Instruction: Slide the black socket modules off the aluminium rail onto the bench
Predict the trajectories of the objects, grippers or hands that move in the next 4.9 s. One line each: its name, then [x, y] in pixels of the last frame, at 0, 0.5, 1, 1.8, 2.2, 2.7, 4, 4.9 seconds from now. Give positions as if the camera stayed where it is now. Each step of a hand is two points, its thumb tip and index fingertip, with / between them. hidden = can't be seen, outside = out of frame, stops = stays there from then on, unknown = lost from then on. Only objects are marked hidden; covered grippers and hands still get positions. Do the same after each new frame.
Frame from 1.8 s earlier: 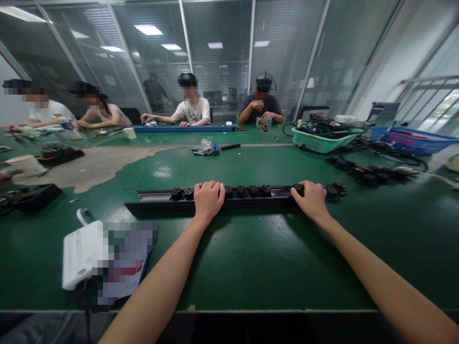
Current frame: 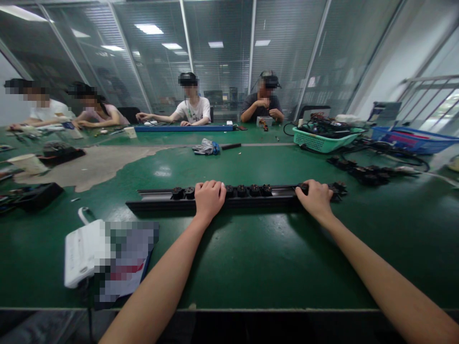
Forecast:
black socket module: [304, 189] [306, 189] [306, 189] [308, 189] [309, 189] [312, 188] [317, 188] [325, 188]
right hand: [298, 188]/[303, 186] [300, 188]/[304, 186] [301, 187]/[306, 186] [304, 188]/[311, 187] [304, 188]/[312, 187] [307, 187]/[313, 187] [313, 187]/[321, 187] [319, 187]/[329, 187]

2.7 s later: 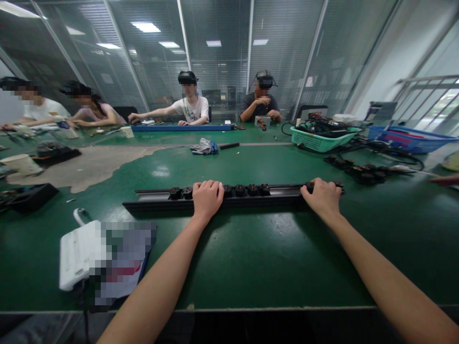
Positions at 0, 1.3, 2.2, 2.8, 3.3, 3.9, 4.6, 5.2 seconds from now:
black socket module: [310, 187] [315, 187] [322, 187] [332, 187] [333, 189] stops
right hand: [304, 186]/[311, 186] [310, 187]/[318, 186] [317, 186]/[327, 186] [329, 189]/[338, 188] [321, 179]/[324, 177] [266, 202]/[257, 184] [268, 195]/[258, 186] [269, 193]/[262, 186]

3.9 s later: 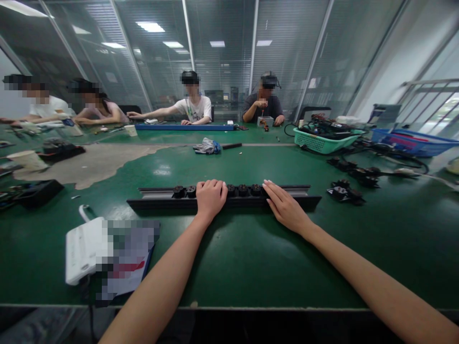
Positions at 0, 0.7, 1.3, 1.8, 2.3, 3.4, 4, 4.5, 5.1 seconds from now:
black socket module: [267, 190] [267, 190] [272, 190] [275, 191] [277, 191] [279, 191] [282, 192] [285, 192] [288, 192]
right hand: [269, 202]/[261, 184] [272, 195]/[261, 186] [272, 193]/[266, 186] [274, 191]/[268, 186] [275, 191]/[270, 186] [276, 191]/[271, 187] [278, 191]/[273, 188] [281, 191]/[277, 187] [284, 191]/[280, 187]

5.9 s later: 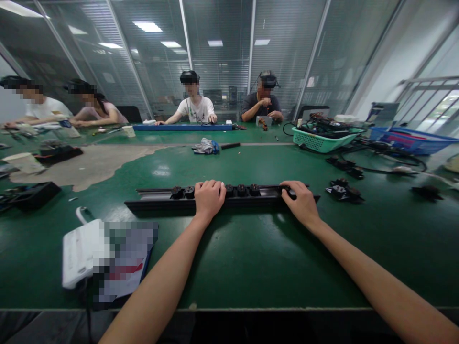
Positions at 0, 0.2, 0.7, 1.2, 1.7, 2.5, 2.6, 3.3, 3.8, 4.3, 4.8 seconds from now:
black socket module: [288, 191] [288, 190] [288, 190] [289, 190] [291, 189] [293, 189] [293, 188] [294, 189] [295, 189] stops
right hand: [284, 191]/[280, 185] [284, 190]/[282, 183] [283, 190]/[282, 184] [284, 190]/[283, 184] [286, 190]/[285, 184] [288, 189]/[287, 184] [288, 189]/[287, 184] [286, 187]/[288, 185] [288, 187]/[290, 185] stops

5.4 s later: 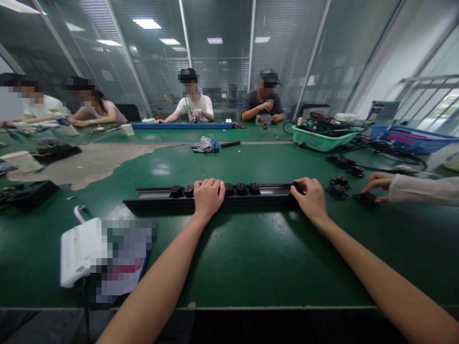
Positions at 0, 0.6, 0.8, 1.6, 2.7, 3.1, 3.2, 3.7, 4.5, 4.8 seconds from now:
black socket module: [299, 187] [302, 188] [303, 187] [305, 187] [311, 186] [311, 186] [313, 187] [315, 185] [318, 186] [319, 185]
right hand: [292, 187]/[294, 184] [295, 186]/[297, 184] [296, 187]/[298, 184] [298, 187]/[300, 184] [303, 187]/[307, 184] [304, 187]/[308, 184] [305, 187]/[309, 184] [308, 187]/[311, 183] [310, 186]/[314, 183] [312, 186]/[315, 183]

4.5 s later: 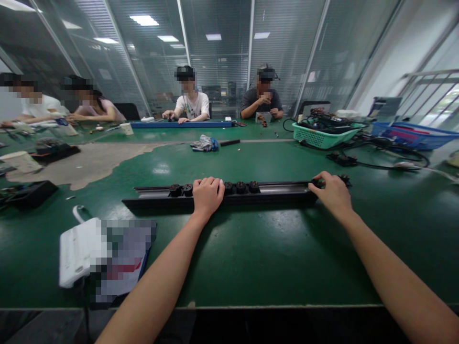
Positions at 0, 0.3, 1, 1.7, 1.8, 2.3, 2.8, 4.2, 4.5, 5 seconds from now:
black socket module: [318, 183] [320, 183] [325, 183] [334, 184] [336, 184] [342, 189] stops
right hand: [311, 184]/[314, 181] [312, 184]/[315, 181] [316, 184]/[319, 179] [331, 184]/[335, 183] [335, 185]/[338, 183] [304, 180]/[303, 174] [248, 186]/[251, 183] stops

